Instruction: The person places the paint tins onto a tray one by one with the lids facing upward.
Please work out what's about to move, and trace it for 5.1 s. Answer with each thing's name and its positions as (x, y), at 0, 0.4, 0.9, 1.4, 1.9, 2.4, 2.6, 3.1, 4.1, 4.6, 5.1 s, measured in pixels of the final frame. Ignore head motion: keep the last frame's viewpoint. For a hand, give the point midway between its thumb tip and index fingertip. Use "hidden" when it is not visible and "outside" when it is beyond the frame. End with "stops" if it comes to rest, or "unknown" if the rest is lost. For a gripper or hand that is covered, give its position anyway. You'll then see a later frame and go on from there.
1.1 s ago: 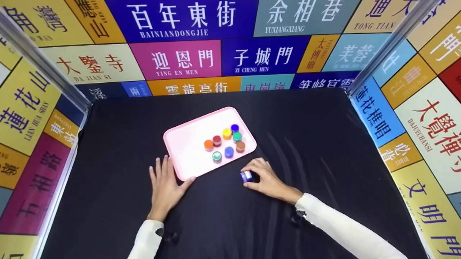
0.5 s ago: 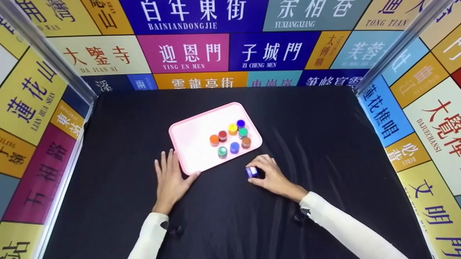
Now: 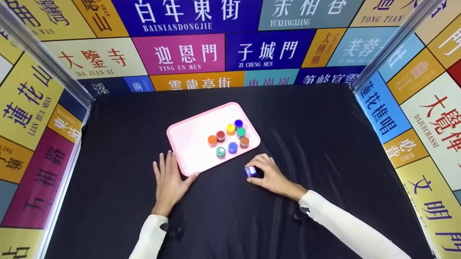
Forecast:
purple paint tin: (251, 171) (252, 171) (251, 162) (251, 147) (246, 136) (241, 129) (240, 126) (238, 118) (223, 123) stops
right hand: (250, 171) (252, 170) (252, 162) (253, 147) (247, 135) (243, 128) (241, 126) (239, 117) (225, 121) (226, 122) (240, 121)

